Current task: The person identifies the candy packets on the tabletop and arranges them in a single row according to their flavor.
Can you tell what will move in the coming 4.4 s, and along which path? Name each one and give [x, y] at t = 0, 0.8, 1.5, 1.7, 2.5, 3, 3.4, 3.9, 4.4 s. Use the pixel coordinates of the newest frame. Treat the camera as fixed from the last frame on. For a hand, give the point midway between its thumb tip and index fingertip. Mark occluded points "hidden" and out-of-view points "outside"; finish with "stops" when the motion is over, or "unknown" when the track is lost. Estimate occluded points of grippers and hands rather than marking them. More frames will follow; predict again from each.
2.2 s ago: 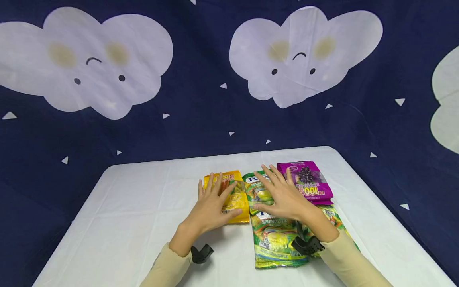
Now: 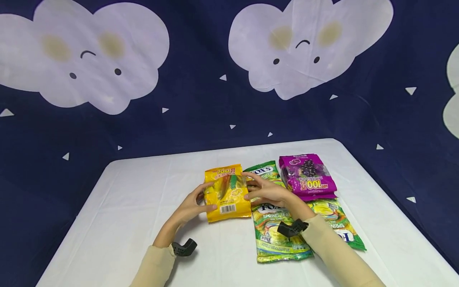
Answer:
yellow mango candy bag: [227, 192] [227, 193] [226, 192] [221, 192] [192, 189] [176, 190] [168, 190] stops
left hand: [215, 195] [216, 197] [213, 197] [209, 198] [180, 194] [163, 192] [155, 193] stops
right hand: [245, 184] [243, 187] [241, 188] [237, 188] [209, 185] [192, 185] [184, 186] stops

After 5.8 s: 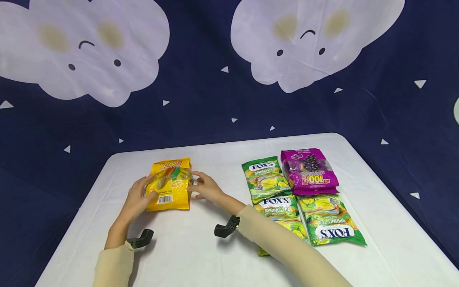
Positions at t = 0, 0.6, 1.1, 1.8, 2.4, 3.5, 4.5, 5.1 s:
green Fox's candy packet: [281, 218] [281, 218] [281, 218] [281, 218] [282, 220] [279, 222] [267, 224] [256, 223]
left hand: [156, 183] [192, 187] [247, 216] [260, 223] [259, 224] [259, 227] [254, 228] [244, 230]
right hand: [189, 180] [212, 188] [254, 197] [287, 204] [294, 212] [290, 216] [282, 220] [271, 220]

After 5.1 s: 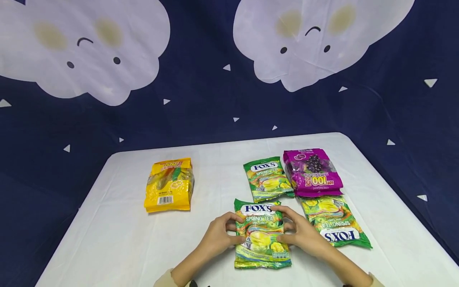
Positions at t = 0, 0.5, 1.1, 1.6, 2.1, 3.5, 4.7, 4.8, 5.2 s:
green Fox's candy packet: [261, 234] [246, 220] [230, 198] [221, 189] [216, 183] [214, 186] [216, 185] [215, 185] [210, 184]
left hand: [246, 232] [233, 215] [217, 196] [208, 185] [203, 180] [200, 187] [205, 185] [208, 184] [232, 181]
right hand: [273, 223] [258, 210] [243, 191] [234, 181] [228, 176] [224, 180] [227, 179] [229, 178] [241, 175]

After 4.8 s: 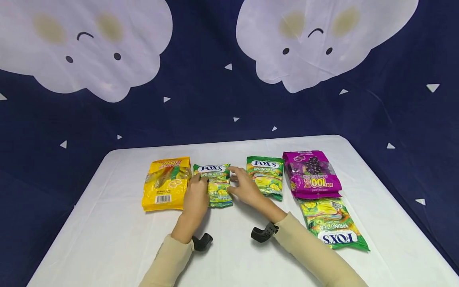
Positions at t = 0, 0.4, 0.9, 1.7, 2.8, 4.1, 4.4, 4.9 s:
green Fox's candy packet: [265, 176] [265, 176] [265, 176] [263, 176] [263, 177] [255, 182] stops
left hand: [206, 183] [231, 181] [243, 180] [255, 179] [254, 179] [243, 175] [241, 173] [240, 174]
right hand: [228, 178] [240, 176] [262, 173] [275, 175] [274, 174] [268, 176] stops

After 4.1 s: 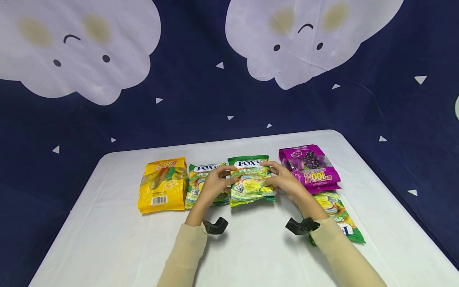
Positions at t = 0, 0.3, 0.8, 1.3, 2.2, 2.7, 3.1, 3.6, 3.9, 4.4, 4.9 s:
left hand: [239, 174] [237, 172] [235, 172] [233, 172] [232, 176] [233, 180] stops
right hand: [263, 174] [262, 171] [263, 172] [259, 174] [258, 176] [255, 179] [255, 179] [255, 179] [255, 179] [255, 179] [262, 183]

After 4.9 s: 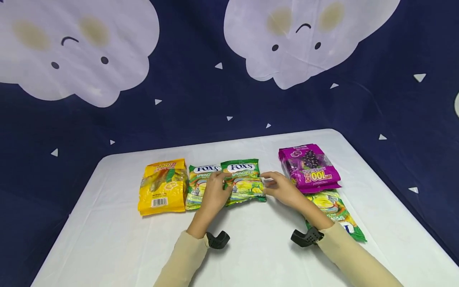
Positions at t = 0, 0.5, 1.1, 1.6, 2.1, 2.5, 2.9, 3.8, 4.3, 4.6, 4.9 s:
green Fox's candy packet: [334, 214] [334, 214] [334, 214] [328, 217] [325, 223] [321, 228] [310, 230] [287, 207] [280, 192] [278, 189] [277, 184]
left hand: [234, 181] [264, 199] [300, 225] [307, 225] [305, 224] [303, 226] [293, 222] [273, 204] [266, 192] [264, 188] [265, 183]
right hand: [262, 183] [287, 189] [329, 196] [338, 206] [336, 215] [333, 222] [321, 220] [297, 200] [289, 187] [287, 182] [286, 177]

